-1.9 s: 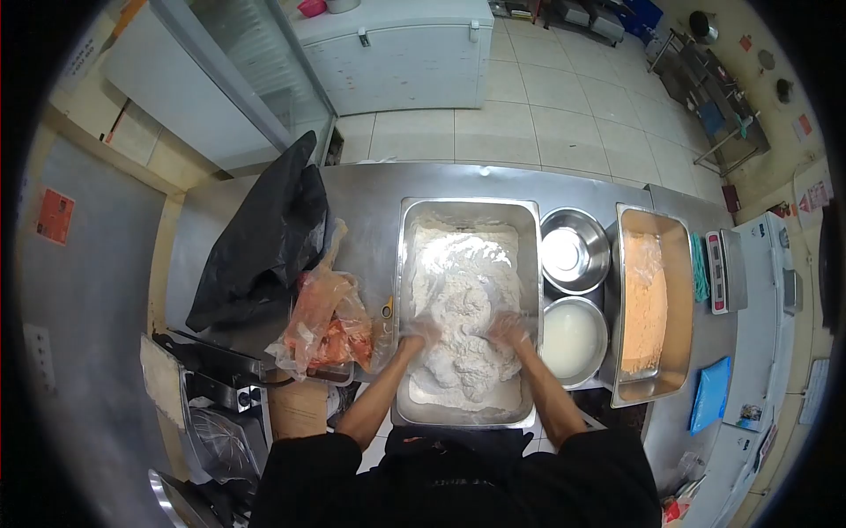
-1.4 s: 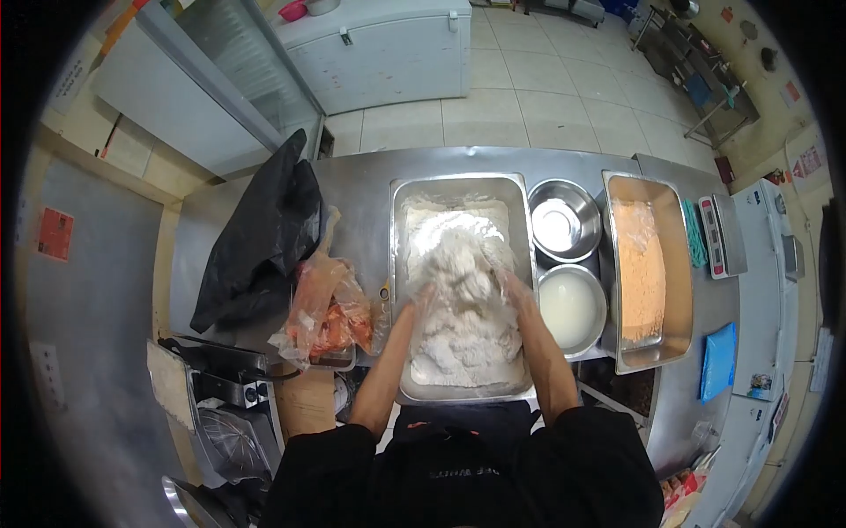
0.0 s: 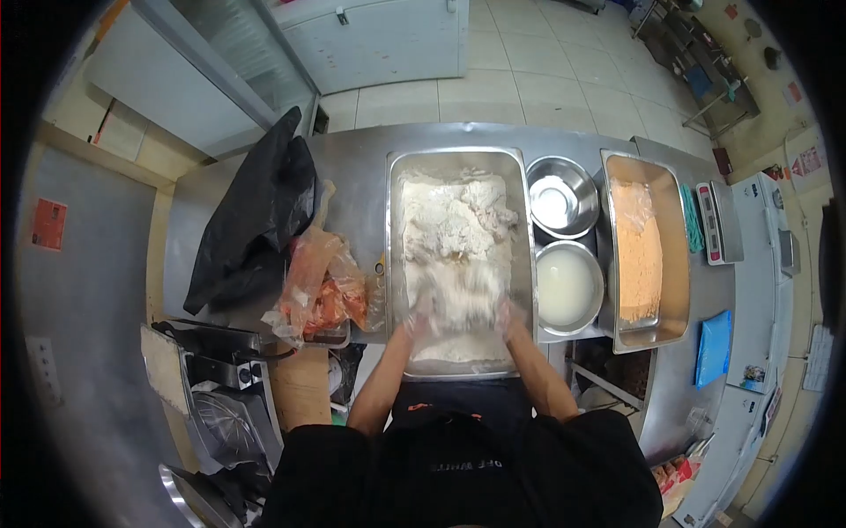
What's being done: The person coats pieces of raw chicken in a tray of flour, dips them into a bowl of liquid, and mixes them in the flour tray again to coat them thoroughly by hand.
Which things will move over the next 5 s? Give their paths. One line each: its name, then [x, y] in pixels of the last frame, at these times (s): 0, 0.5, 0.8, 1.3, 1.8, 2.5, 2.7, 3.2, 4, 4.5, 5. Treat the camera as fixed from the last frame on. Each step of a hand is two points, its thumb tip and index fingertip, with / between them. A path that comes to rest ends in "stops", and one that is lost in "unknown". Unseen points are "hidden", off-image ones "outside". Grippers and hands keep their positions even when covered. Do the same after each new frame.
flour-coated chicken piece: hidden hidden hidden hidden hidden [427, 277] [421, 265] [432, 241] [445, 203] [436, 201] [436, 201]
flour-coated chicken piece: hidden hidden hidden hidden hidden [481, 266] [490, 253] [470, 241] [478, 208] [459, 203] [459, 203]
left hand: [442, 289]/[451, 294] [451, 313]/[447, 314] [441, 330]/[437, 332] [428, 213]/[424, 210] [436, 273]/[431, 273] [434, 284]/[422, 270] [427, 271]/[418, 262] [438, 246]/[440, 238] [443, 216]/[444, 212] [445, 275]/[444, 270] [453, 289]/[444, 277]
right hand: [504, 291]/[486, 289] [473, 312]/[474, 314] [478, 329]/[474, 327] [479, 207]/[488, 202] [471, 275]/[476, 255] [485, 257]/[483, 257] [486, 243]/[488, 249] [460, 246]/[464, 238] [474, 223]/[480, 213] [495, 282]/[496, 276] [502, 263]/[498, 259]

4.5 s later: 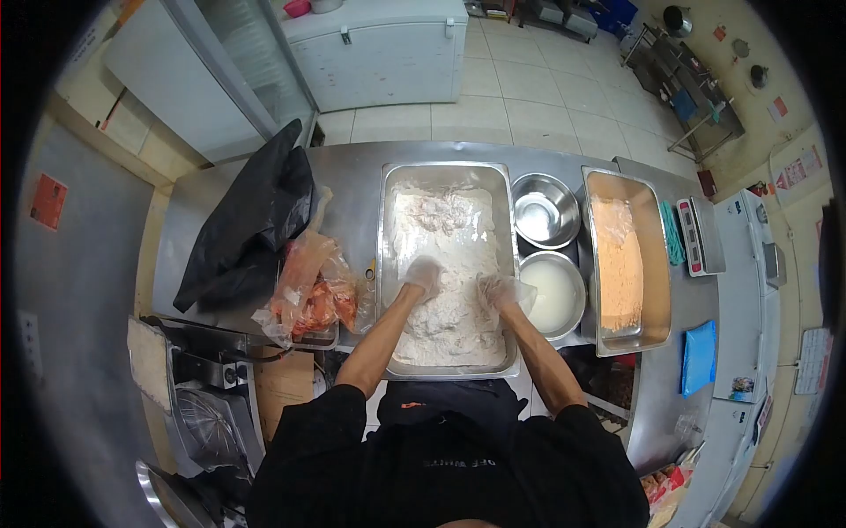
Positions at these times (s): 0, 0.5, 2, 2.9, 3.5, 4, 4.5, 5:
flour-coated chicken piece: hidden [432, 280] [408, 260] [461, 221] stops
flour-coated chicken piece: hidden [480, 275] [452, 264] [475, 233] stops
flour-coated chicken piece: hidden hidden hidden [438, 325] [428, 285] [430, 284] [435, 216] [435, 216]
flour-coated chicken piece: hidden hidden hidden [483, 321] [481, 290] [452, 283] [479, 205] [479, 205]
flour-coated chicken piece: hidden hidden hidden hidden hidden hidden [411, 304] [421, 321]
left hand: [433, 280]/[431, 276] [440, 292]/[431, 282] [412, 261]/[410, 255] [453, 330]/[445, 307] [447, 287]/[433, 273] [436, 292]/[437, 278] [419, 296]/[414, 290] [426, 323]/[427, 319]
right hand: [480, 289]/[481, 284] [487, 267]/[483, 264] [447, 260]/[449, 258] [488, 316]/[488, 315] [473, 296]/[473, 294] [450, 280]/[458, 283] [464, 277]/[470, 271] [456, 298]/[463, 294]

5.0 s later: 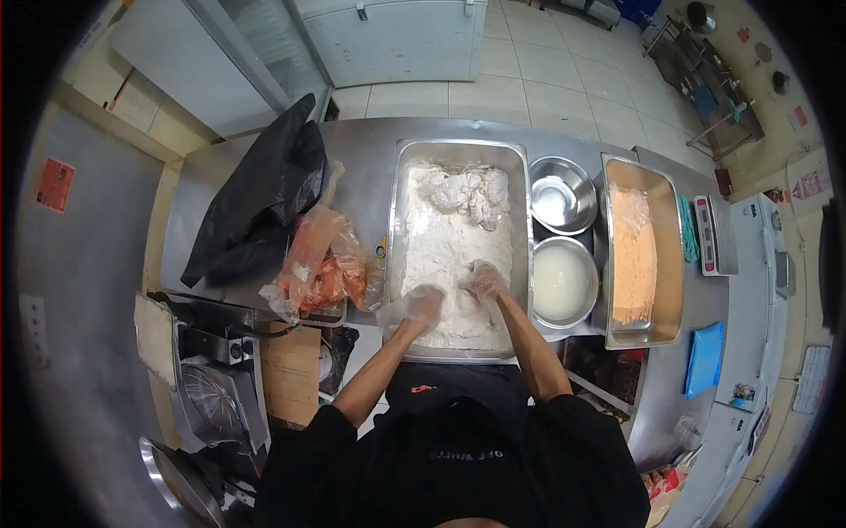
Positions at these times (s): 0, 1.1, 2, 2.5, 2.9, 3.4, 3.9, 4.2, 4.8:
flour-coated chicken piece: [431, 301] [432, 268] [474, 190] [474, 190] [474, 190] hidden hidden hidden hidden
flour-coated chicken piece: [472, 277] [478, 270] [496, 185] stops
flour-coated chicken piece: hidden hidden [437, 281] [437, 265] [439, 267] [425, 189] [423, 180] stops
flour-coated chicken piece: hidden hidden [463, 289] [457, 270] [459, 273] [461, 191] [451, 190] stops
flour-coated chicken piece: hidden hidden hidden hidden hidden hidden [421, 289] [421, 286] [446, 283]
flour-coated chicken piece: hidden hidden hidden hidden hidden hidden [465, 317] [470, 308] [468, 280]
left hand: [436, 304]/[437, 300] [446, 272]/[446, 261] [448, 294]/[440, 280] [443, 280]/[439, 262] [445, 278]/[445, 264] [430, 215]/[430, 202] [428, 296]/[424, 289] [426, 281]/[422, 283] [453, 290]/[443, 276]
right hand: [467, 279]/[474, 276] [470, 265]/[472, 266] [467, 291]/[465, 288] [459, 280]/[462, 278] [464, 275]/[462, 270] [459, 209]/[461, 204] [461, 321]/[461, 322] [472, 316]/[473, 308] [465, 294]/[468, 282]

